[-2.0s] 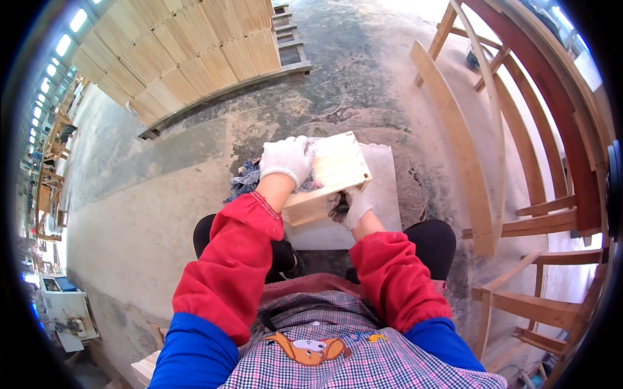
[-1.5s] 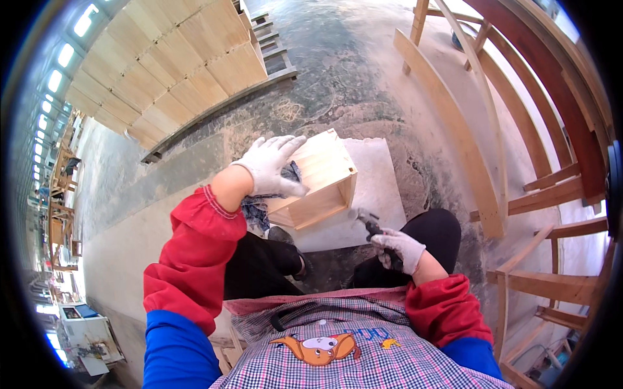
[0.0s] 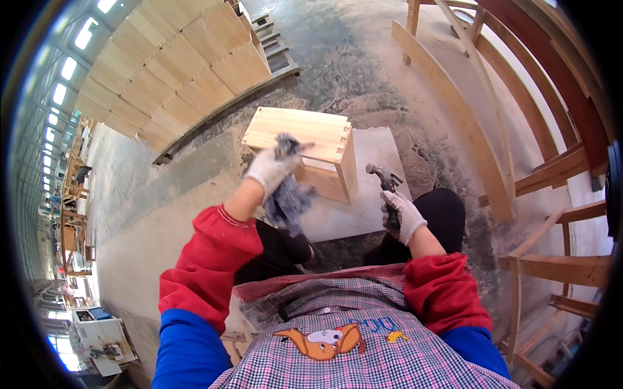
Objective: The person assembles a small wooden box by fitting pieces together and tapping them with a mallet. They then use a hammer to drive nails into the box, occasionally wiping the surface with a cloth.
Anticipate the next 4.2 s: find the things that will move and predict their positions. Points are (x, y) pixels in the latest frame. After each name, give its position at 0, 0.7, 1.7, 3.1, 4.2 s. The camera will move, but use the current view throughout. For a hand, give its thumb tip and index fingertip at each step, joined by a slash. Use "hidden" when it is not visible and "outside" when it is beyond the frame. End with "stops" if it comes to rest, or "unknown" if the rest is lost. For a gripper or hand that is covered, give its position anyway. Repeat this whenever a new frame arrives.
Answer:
claw hammer with black and red handle: (388, 193) (381, 144) (368, 159) (368, 135) (372, 154)
blue patterned cloth rag: (288, 190) (279, 132) stops
left hand: (299, 156)/(300, 142) (328, 126)/(313, 111) stops
right hand: (386, 193)/(387, 194) (375, 176)/(384, 142) (369, 175)/(372, 152) (367, 155)/(373, 134) (368, 179)/(376, 155)

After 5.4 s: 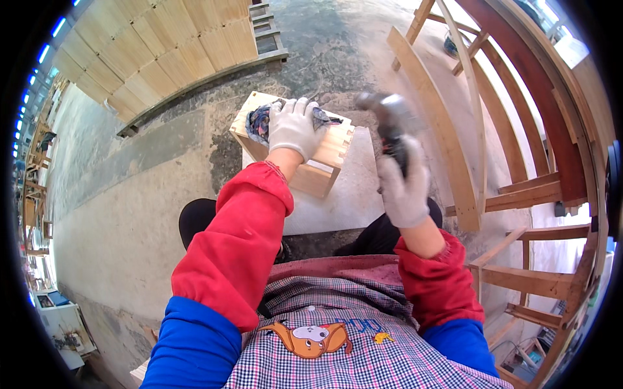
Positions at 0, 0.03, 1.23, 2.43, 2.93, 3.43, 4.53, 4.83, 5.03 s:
claw hammer with black and red handle: (392, 136) (381, 144) (376, 142) (384, 132) (375, 139) (381, 116) (371, 123) (369, 133) (382, 110)
right hand: (377, 162)/(381, 144) (370, 166)/(374, 153) (368, 156)/(378, 143) (373, 148)/(374, 142) (374, 146)/(377, 147) (378, 126)/(383, 126) (373, 130)/(376, 135) (373, 140)/(375, 141) (381, 128)/(381, 130)

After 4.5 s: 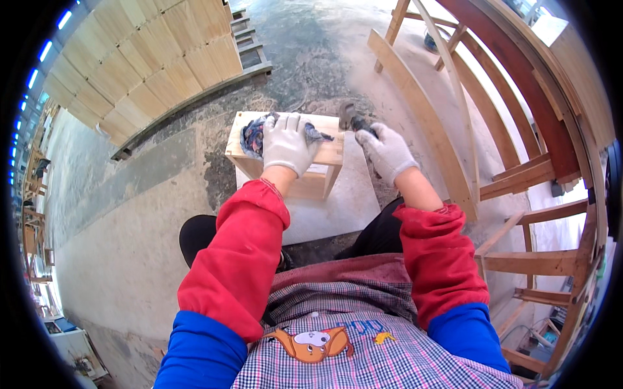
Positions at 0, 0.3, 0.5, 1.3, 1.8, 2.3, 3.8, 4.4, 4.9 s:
claw hammer with black and red handle: (359, 126) (358, 137) (368, 113) (367, 126) (361, 151) (362, 146) (376, 179) (377, 180) (371, 179)
blue patterned cloth rag: (262, 135) (265, 133) (260, 134) (260, 136) (265, 133) (262, 136) (279, 135) (269, 128) (215, 175)
left hand: (318, 140)/(304, 119) (320, 139)/(306, 118) (318, 138)/(303, 120) (317, 141)/(303, 121) (318, 141)/(306, 122) (318, 142)/(303, 122) (335, 152)/(336, 113) (337, 122)/(334, 116) (224, 133)/(217, 122)
right hand: (361, 133)/(365, 137) (362, 142)/(365, 143) (369, 130)/(369, 133) (364, 143)/(367, 147) (363, 155)/(366, 157) (365, 157)/(368, 164) (380, 172)/(372, 181) (382, 172)/(371, 183) (377, 171)/(367, 182)

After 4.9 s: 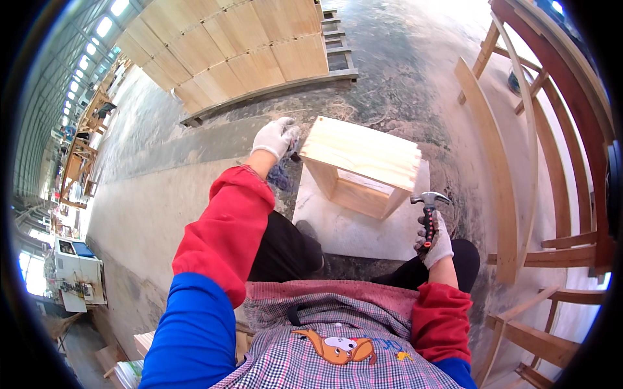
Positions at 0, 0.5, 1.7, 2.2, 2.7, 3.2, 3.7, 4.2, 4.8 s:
small wooden box frame: (359, 167) (359, 167) (359, 167) (359, 167) (353, 165) (331, 160) (353, 187) (329, 176) (329, 180)
claw hammer with black and red handle: (429, 216) (425, 218) (436, 204) (437, 211) (415, 209) (407, 208) (452, 211) (401, 217) (403, 218)
blue patterned cloth rag: (281, 170) (289, 162) (229, 331) hidden hidden hidden hidden hidden (244, 337)
left hand: (299, 133)/(295, 120) (320, 138)/(320, 114) (225, 315)/(223, 316) (205, 251)/(204, 244) (379, 222)/(366, 197) (360, 182)/(352, 181) (300, 155)/(313, 148) (273, 151)/(290, 146) (270, 149)/(268, 139)
right hand: (437, 210)/(425, 218) (427, 212)/(418, 220) (438, 196)/(429, 203) (441, 204)/(432, 211) (409, 214)/(410, 214) (405, 217)/(404, 212) (451, 216)/(443, 212) (398, 225)/(395, 223) (402, 225)/(397, 223)

